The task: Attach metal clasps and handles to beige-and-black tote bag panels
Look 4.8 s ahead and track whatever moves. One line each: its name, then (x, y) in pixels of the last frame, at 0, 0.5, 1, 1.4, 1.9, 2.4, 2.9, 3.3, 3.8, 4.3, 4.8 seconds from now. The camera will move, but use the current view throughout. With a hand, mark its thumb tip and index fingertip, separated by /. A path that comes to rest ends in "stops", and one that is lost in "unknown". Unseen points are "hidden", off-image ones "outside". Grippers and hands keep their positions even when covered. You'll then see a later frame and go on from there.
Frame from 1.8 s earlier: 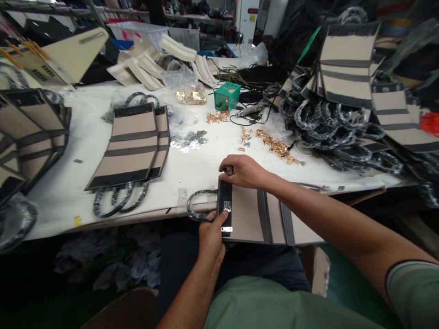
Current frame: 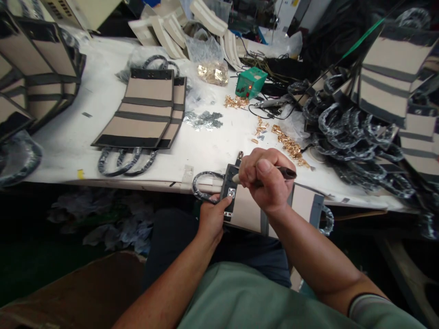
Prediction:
beige-and-black tote bag panel: (272, 208) (275, 211) (278, 214) (268, 204) (272, 199) (269, 196) (265, 209) (267, 208) (269, 207) (270, 214) (268, 216)
metal hand tool: (264, 175) (252, 177) (242, 180) (241, 179) hidden hidden hidden (265, 137) (273, 131) (243, 162) (239, 167)
left hand: (235, 197)/(231, 198) (237, 198)/(232, 197) (218, 210)/(214, 188) (241, 201)/(236, 176) (238, 202)/(235, 177) (235, 201)/(235, 176) (233, 192)/(233, 172) (230, 189)/(231, 170) (233, 191)/(235, 171) stops
right hand: (251, 167)/(253, 182) (245, 179)/(245, 177) (243, 181)/(241, 182) (240, 180)/(238, 183) (241, 191)/(234, 186) (241, 188)/(233, 187) (242, 178)/(241, 179) (263, 140)/(262, 138) (267, 137)/(266, 136) (239, 171)/(233, 171) (236, 172)/(232, 171)

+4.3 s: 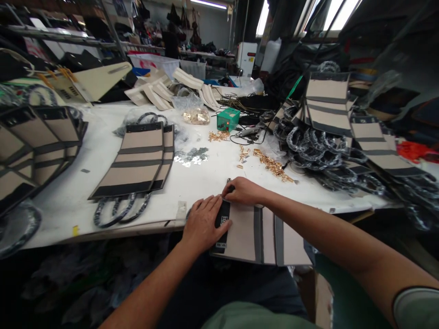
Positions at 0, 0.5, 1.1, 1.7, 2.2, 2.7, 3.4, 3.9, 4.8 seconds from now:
metal hand tool: (230, 189) (228, 194) (228, 194) (236, 198) (254, 182) (239, 193) (240, 193) (244, 195) (233, 191)
left hand: (227, 221)/(224, 199) (226, 221)/(223, 199) (227, 219)/(224, 199) (224, 203)/(225, 201) (225, 201)/(226, 200) (224, 200)/(226, 200) (227, 198)/(218, 203) (230, 202)/(225, 206) (228, 202)/(223, 205)
right hand: (228, 199)/(222, 200) (226, 200)/(223, 199) (227, 200)/(224, 199) (233, 204)/(228, 202) (239, 181)/(238, 186) (248, 177)/(243, 188) (236, 186)/(234, 199) (245, 182)/(239, 195) (228, 171)/(229, 191)

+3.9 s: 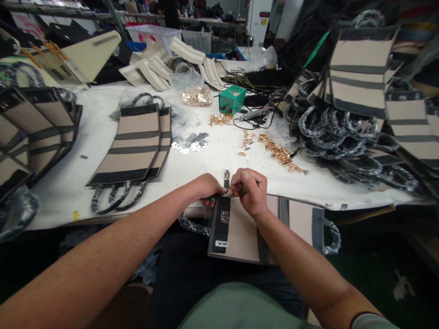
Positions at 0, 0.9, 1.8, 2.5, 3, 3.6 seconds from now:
beige-and-black tote bag panel: (269, 230) (263, 231) (263, 234) (265, 229) (267, 231) (284, 265)
metal hand tool: (240, 189) (227, 185) (228, 187) (242, 181) (237, 181) (314, 229)
left hand: (228, 193)/(223, 197) (226, 193)/(220, 196) (229, 190)/(219, 196) (227, 189)/(221, 196) (228, 189)/(220, 196) (282, 216)/(272, 215)
right hand: (241, 174)/(235, 189) (221, 162)/(224, 184) (224, 166)/(226, 188) (234, 162)/(232, 184) (222, 172)/(227, 191) (308, 238)/(301, 231)

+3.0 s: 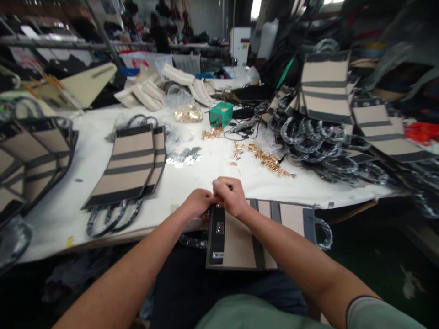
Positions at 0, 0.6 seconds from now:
beige-and-black tote bag panel: (261, 235) (271, 262)
metal hand tool: (226, 189) (297, 226)
left hand: (221, 198)/(214, 206) (263, 216)/(256, 217)
right hand: (212, 183)/(218, 200) (292, 236)/(286, 230)

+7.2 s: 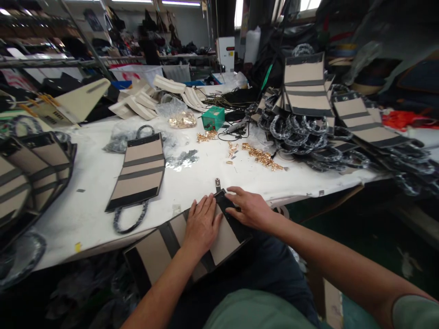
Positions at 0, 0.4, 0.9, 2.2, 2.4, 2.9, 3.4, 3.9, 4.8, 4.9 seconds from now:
metal hand tool: hidden hidden hidden (235, 154) (237, 155) (224, 189) (225, 191) (208, 166) (192, 156) (194, 158)
left hand: (219, 214)/(217, 200) (219, 213)/(217, 198) (221, 215)/(220, 199) (219, 215)/(217, 198) (219, 215)/(217, 198) (220, 214)/(217, 198) (218, 206)/(219, 197) (216, 203)/(219, 200) (220, 206)/(219, 199) (220, 206)/(219, 200)
right hand: (231, 211)/(227, 197) (223, 207)/(221, 194) (227, 210)/(221, 194) (235, 158)/(234, 158) (235, 160)/(234, 160) (225, 197)/(219, 199) (224, 198)/(221, 197) (204, 172)/(204, 171) (190, 160)/(189, 162) (191, 161)/(190, 162)

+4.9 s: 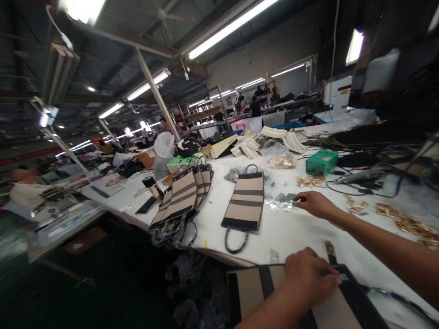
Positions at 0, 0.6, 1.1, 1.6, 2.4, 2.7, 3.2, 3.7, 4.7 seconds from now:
beige-and-black tote bag panel: (288, 297) (293, 308) (294, 308) (293, 307) (298, 305) (299, 307) (305, 313) (304, 316) (304, 321)
metal hand tool: (300, 199) (387, 291) (383, 294) (382, 299) (367, 256) (354, 250) (361, 255) (364, 248) (346, 253)
small oblong metal plate: (342, 277) (344, 268) (344, 268) (344, 268) (344, 268) (344, 269) (344, 269) (344, 270) hidden
square silver backing plate: (294, 202) (368, 300) (368, 307) (369, 311) (365, 306) (365, 308) stops
left hand: (343, 281)/(338, 269) (340, 269)/(338, 268) (339, 269)/(338, 268) (339, 269)/(339, 269) (338, 269)/(340, 269) (339, 270)/(341, 269) (338, 266)/(324, 270) (338, 266)/(326, 269) (335, 265)/(323, 267)
right hand: (297, 202)/(295, 202) (372, 303)/(373, 302) (370, 305)/(370, 306) (371, 301)/(365, 298) (377, 218)/(377, 232) (339, 221)/(346, 237) (342, 240)/(349, 257) (341, 223)/(352, 246) (324, 240)/(340, 263)

